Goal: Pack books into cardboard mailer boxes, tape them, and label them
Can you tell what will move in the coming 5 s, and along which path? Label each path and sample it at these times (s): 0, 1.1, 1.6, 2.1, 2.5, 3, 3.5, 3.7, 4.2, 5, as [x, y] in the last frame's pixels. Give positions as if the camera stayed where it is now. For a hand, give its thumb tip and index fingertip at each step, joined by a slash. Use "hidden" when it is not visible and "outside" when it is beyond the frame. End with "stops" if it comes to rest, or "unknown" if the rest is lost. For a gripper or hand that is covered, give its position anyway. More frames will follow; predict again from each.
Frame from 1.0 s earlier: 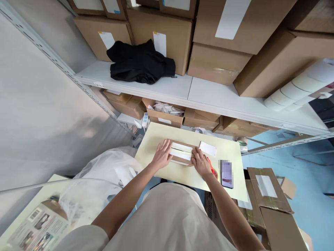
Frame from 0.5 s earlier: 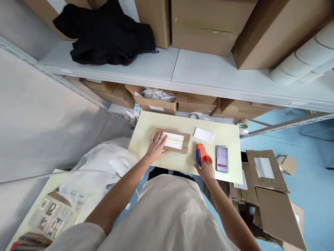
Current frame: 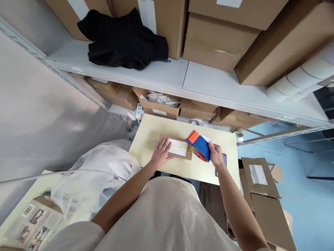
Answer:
small cardboard mailer box with white label: [175, 148] [173, 149] [173, 149] [172, 149] [176, 149] [174, 147] [171, 145] stops
blue and orange tape dispenser: [199, 146] [184, 146] [185, 148] [185, 147] [186, 147] [203, 152] [203, 151] [211, 157] [198, 148] [201, 157]
left hand: [173, 157]/[172, 143] [170, 139]/[170, 141] [155, 141]/[157, 144] [162, 146]/[155, 136] [170, 159]/[167, 136] [169, 158]/[166, 135] [191, 165]/[189, 142] [189, 166]/[189, 143] [191, 167]/[192, 148] [159, 154]/[153, 137]
right hand: [208, 144]/[208, 153] [189, 140]/[196, 149] [189, 141]/[197, 150] [189, 141]/[197, 150] [189, 141]/[196, 150] [206, 147]/[212, 154] [205, 148]/[210, 157] [210, 150]/[215, 160] [200, 147]/[203, 153] [192, 163]/[201, 151]

